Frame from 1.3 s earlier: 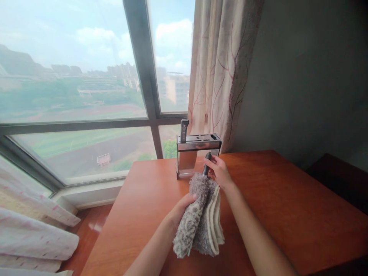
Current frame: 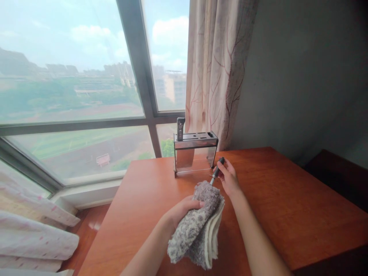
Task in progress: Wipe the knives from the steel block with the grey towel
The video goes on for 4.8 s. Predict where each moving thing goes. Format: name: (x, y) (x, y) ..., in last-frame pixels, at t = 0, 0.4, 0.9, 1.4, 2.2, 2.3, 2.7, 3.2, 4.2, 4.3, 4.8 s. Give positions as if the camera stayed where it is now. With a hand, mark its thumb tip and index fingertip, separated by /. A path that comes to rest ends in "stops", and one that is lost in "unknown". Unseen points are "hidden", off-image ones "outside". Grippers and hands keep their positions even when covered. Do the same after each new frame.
grey fluffy towel: (197, 225) (195, 223) (194, 219) (195, 216) (155, 176) (153, 176) (160, 175) (167, 182) (163, 179) (163, 179) (160, 181)
sharpening steel with black handle: (210, 185) (213, 184) (204, 185) (219, 180) (193, 181) (192, 181) (189, 180) (182, 177) (177, 185) (182, 179) (176, 192)
left hand: (204, 206)/(212, 199) (202, 205)/(209, 201) (201, 201)/(208, 196) (202, 201)/(205, 196) (146, 171)/(155, 167) (144, 172)/(153, 167) (143, 175)/(155, 164) (156, 178)/(164, 169) unknown
right hand: (219, 164)/(219, 160) (226, 162)/(226, 160) (210, 168)/(210, 164) (236, 161)/(236, 158) (215, 177)/(217, 181) (212, 179)/(214, 184) (209, 183)/(205, 184) (200, 192)/(197, 194) (196, 198)/(198, 206) (199, 195)/(201, 201) (196, 203)/(198, 215)

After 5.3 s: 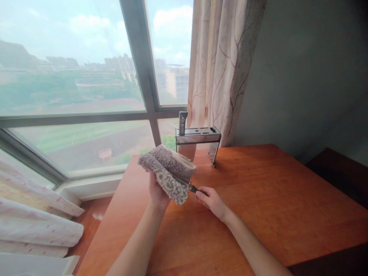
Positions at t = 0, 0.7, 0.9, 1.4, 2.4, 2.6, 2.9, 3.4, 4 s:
grey fluffy towel: (168, 172) (157, 170) (157, 169) (155, 169) (163, 170) (166, 172) (167, 175) (165, 171) (160, 169)
sharpening steel with black handle: (181, 181) (186, 182) (186, 183) (188, 176) (196, 173) (195, 175) (196, 176) (197, 171) (191, 175)
left hand: (153, 170)/(162, 162) (144, 166)/(154, 158) (146, 166)/(156, 158) (143, 167)/(152, 160) (154, 165)/(161, 163) (154, 168)/(162, 162) (153, 169)/(160, 160) (156, 167)/(161, 163) (153, 165)/(156, 162)
right hand: (196, 192)/(198, 200) (203, 187)/(202, 190) (205, 184)/(203, 193) (211, 183)/(210, 176) (226, 171)/(221, 175) (223, 172)/(222, 180) (223, 172)/(221, 178) (226, 173)/(225, 169) (217, 176)/(215, 180)

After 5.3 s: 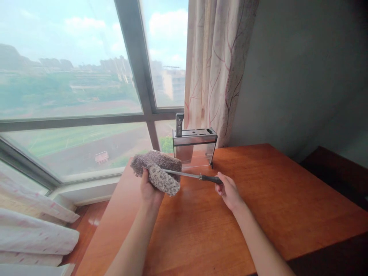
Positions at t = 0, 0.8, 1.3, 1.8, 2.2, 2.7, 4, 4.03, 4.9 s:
grey fluffy towel: (158, 171) (166, 171) (161, 171) (160, 171) (165, 173) (175, 175) (164, 173) (164, 172) (181, 178)
sharpening steel with black handle: (191, 176) (180, 177) (181, 177) (181, 176) (180, 176) (175, 174) (176, 178) (176, 178) (178, 175)
left hand: (145, 168)/(154, 162) (157, 168)/(163, 164) (154, 168)/(157, 166) (154, 167)/(158, 164) (160, 169)/(163, 165) (170, 172)/(172, 169) (158, 169)/(159, 167) (158, 169)/(159, 167) (178, 175)/(178, 173)
right hand: (219, 174)/(216, 181) (207, 183)/(201, 186) (206, 184)/(202, 183) (204, 186)/(203, 180) (206, 182)/(202, 183) (203, 184)/(199, 187) (200, 191)/(197, 182) (199, 191)/(197, 183) (202, 184)/(199, 185)

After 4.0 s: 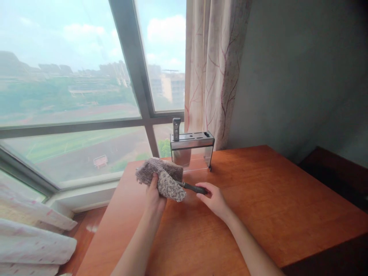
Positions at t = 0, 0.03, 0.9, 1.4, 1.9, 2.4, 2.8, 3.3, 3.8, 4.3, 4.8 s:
grey fluffy towel: (162, 177) (162, 177) (179, 182) (176, 182) (177, 182) (175, 182) (162, 177) (178, 183) (173, 181) (180, 183) (161, 176)
sharpening steel with black handle: (175, 182) (175, 182) (176, 179) (173, 179) (173, 178) (173, 178) (180, 180) (177, 180) (177, 179) (179, 181) (192, 179)
left hand: (156, 174)/(158, 171) (156, 174)/(157, 171) (176, 180)/(176, 177) (174, 178)/(172, 175) (177, 180)/(173, 176) (172, 178)/(170, 174) (158, 173)/(157, 171) (177, 179)/(173, 175) (172, 178)/(169, 174) (179, 181)/(175, 176) (157, 173)/(156, 170)
right hand: (198, 195)/(196, 186) (198, 196)/(195, 187) (201, 188)/(197, 189) (198, 194)/(195, 186) (197, 194)/(195, 188) (202, 188)/(196, 192) (204, 188)/(201, 182) (203, 189)/(200, 184) (206, 185)/(203, 181) (205, 186)/(202, 182) (222, 176)/(214, 181)

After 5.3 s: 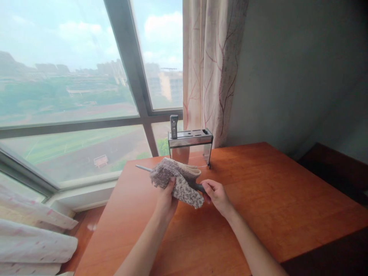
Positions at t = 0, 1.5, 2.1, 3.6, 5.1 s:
grey fluffy towel: (177, 181) (170, 177) (193, 179) (213, 171) (211, 178)
sharpening steel with black handle: (174, 178) (179, 178) (201, 178) (216, 169) (210, 170)
left hand: (173, 178)/(172, 174) (164, 174)/(165, 170) (188, 185)/(186, 178) (200, 199)/(201, 203) (194, 196)/(196, 204)
right hand: (204, 183)/(199, 188) (208, 187)/(205, 174) (194, 189)/(192, 181) (223, 163)/(214, 162) (222, 168)/(214, 167)

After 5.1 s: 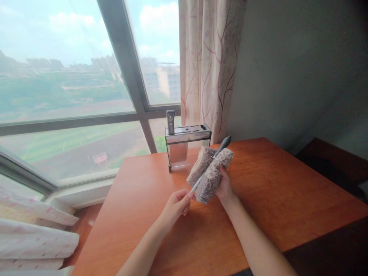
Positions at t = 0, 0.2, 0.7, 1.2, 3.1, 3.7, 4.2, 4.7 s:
left hand: (192, 192)/(195, 200) (190, 191)/(191, 195) (182, 186)/(186, 187) (181, 185)/(184, 186) (182, 187)/(184, 194) (187, 192)/(188, 196) (183, 190)/(184, 191) (181, 188)/(182, 189)

